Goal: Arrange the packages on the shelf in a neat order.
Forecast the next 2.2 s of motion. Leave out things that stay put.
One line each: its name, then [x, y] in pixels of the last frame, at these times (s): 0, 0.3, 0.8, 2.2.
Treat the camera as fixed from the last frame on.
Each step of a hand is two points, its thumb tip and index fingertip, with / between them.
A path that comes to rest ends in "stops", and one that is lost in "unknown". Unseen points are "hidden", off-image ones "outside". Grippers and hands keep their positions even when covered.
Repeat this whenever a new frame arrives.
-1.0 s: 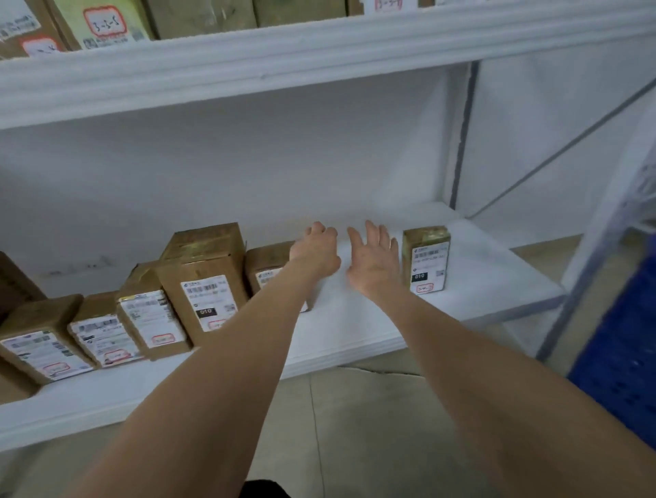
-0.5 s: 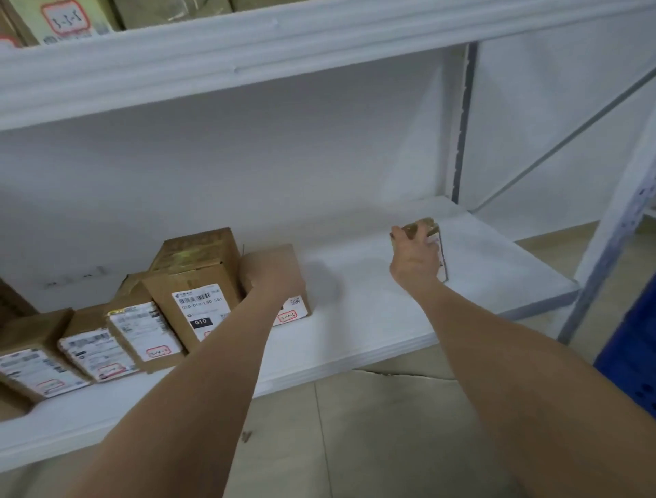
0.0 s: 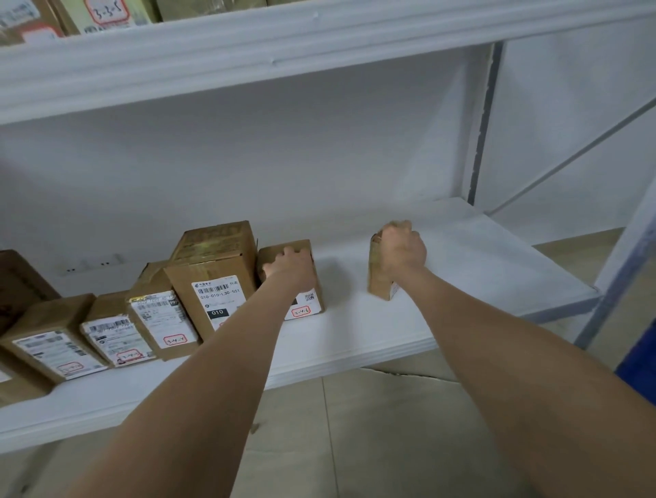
small narrow cardboard box with white label: [387, 266] [378, 260] [368, 269] [356, 268]
left hand: [305, 274]/[303, 253] [365, 261]/[357, 225] [365, 259]/[367, 235] [296, 267]/[296, 246]
right hand: [393, 244]/[394, 231] [379, 247]/[381, 236] [364, 271]/[389, 237] [378, 264]/[372, 250]

